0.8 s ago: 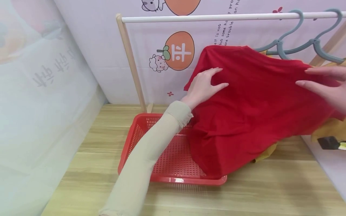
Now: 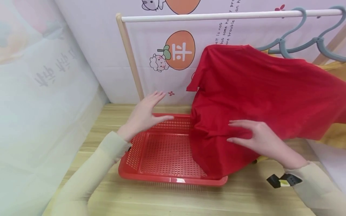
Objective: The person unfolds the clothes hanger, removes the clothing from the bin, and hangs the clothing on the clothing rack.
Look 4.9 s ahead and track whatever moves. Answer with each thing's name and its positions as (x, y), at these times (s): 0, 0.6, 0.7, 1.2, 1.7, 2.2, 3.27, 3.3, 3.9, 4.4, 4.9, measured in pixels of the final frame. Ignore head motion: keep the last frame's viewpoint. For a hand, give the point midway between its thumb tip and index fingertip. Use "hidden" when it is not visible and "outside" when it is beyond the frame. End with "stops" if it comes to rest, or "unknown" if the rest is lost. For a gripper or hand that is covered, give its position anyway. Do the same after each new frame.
red T-shirt: (257, 101) (257, 101) (257, 101) (258, 102) (258, 102) (258, 96) (258, 98) (258, 98) (258, 97) (262, 95) (262, 88)
left hand: (173, 105) (143, 146) (140, 150) (137, 157) unknown
right hand: (232, 133) (225, 152) (225, 153) (225, 157) (226, 154) (248, 126) (223, 128) (221, 128) (218, 125) (233, 102) (240, 93)

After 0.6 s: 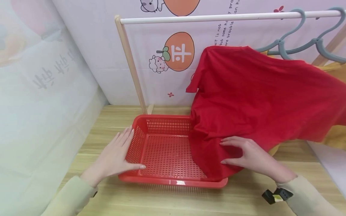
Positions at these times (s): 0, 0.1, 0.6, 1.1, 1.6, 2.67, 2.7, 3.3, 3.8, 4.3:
red T-shirt: (257, 102) (257, 102) (257, 103) (257, 104) (257, 97) (258, 99) (258, 99) (258, 98) (262, 96) (261, 89)
left hand: (142, 147) (140, 152) (136, 159) unknown
right hand: (224, 154) (225, 155) (225, 158) (226, 155) (247, 128) (222, 129) (221, 129) (218, 126) (232, 103) (239, 94)

